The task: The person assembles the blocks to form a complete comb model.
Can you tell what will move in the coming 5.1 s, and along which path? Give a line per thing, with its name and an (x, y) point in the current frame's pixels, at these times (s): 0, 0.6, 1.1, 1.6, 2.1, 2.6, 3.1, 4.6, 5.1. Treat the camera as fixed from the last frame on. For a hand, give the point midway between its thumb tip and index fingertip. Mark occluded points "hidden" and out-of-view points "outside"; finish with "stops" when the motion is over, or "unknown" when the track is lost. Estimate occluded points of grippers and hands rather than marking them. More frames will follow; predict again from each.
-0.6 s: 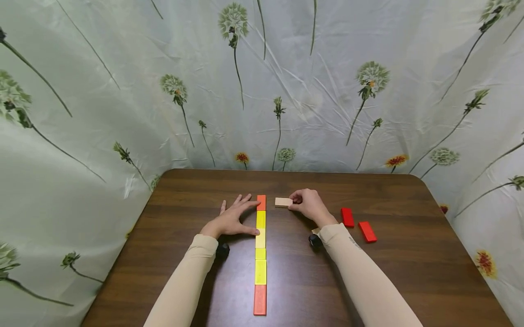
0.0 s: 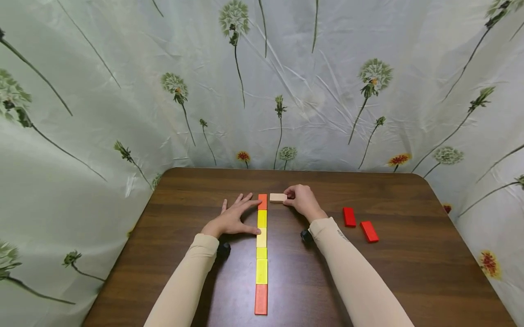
right hand: (281, 200) (278, 200) (279, 199) (286, 200) (297, 205) (308, 211) (315, 218) (326, 232) (327, 233)

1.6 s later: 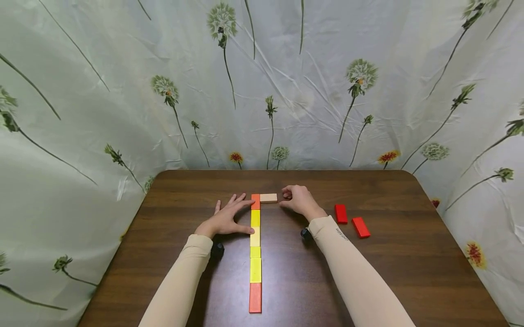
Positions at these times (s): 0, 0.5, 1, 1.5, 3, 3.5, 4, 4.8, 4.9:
striped light wooden block: (315, 229) (315, 229) (315, 229) (315, 229) (316, 229) (315, 230) (316, 230) (302, 220) (299, 218)
right hand: (279, 199) (289, 204) (300, 209) (307, 216) (318, 230) (319, 231) (322, 233) (308, 224) (306, 223)

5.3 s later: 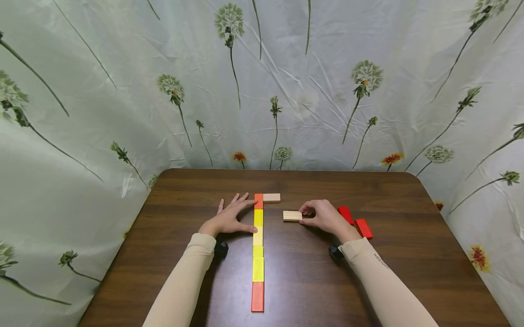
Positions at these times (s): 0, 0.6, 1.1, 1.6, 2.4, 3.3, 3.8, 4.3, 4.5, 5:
striped light wooden block: (292, 216) (280, 212) (275, 211) stops
right hand: (299, 220) (285, 215) (280, 214) (278, 213) (277, 212) (292, 211) (320, 203) (339, 213) (343, 215) (343, 218)

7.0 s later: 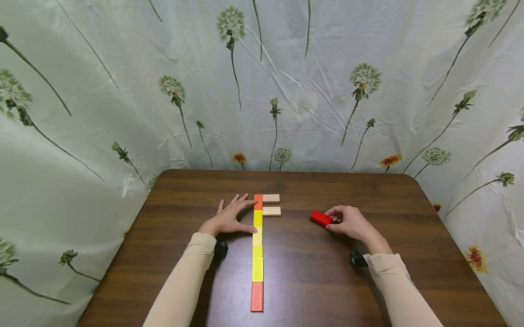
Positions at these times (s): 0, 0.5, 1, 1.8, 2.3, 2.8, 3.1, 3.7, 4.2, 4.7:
dark red block: (321, 218) (311, 218) (296, 220) (277, 226) (272, 226) stops
right hand: (325, 224) (315, 223) (299, 224) (280, 229) stops

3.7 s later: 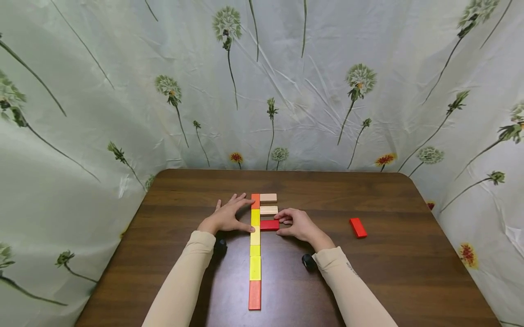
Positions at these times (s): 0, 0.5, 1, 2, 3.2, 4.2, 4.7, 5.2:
bright red block: (358, 227) (358, 227) (358, 227) (358, 227) (358, 227) (359, 227) (356, 229) (343, 228)
right hand: (273, 228) (273, 227) (274, 228) (273, 227) (356, 224) (363, 235) (360, 237) (347, 234)

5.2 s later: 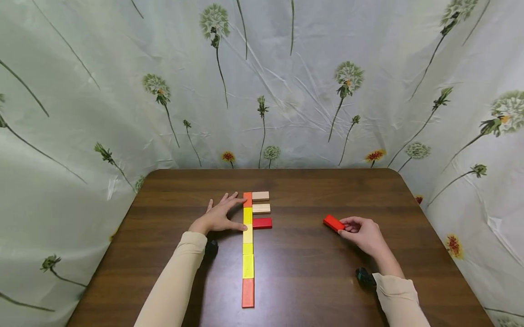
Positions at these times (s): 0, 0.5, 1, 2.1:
bright red block: (334, 223) (304, 229) (281, 232) hidden
right hand: (338, 230) (309, 233) (285, 236) unknown

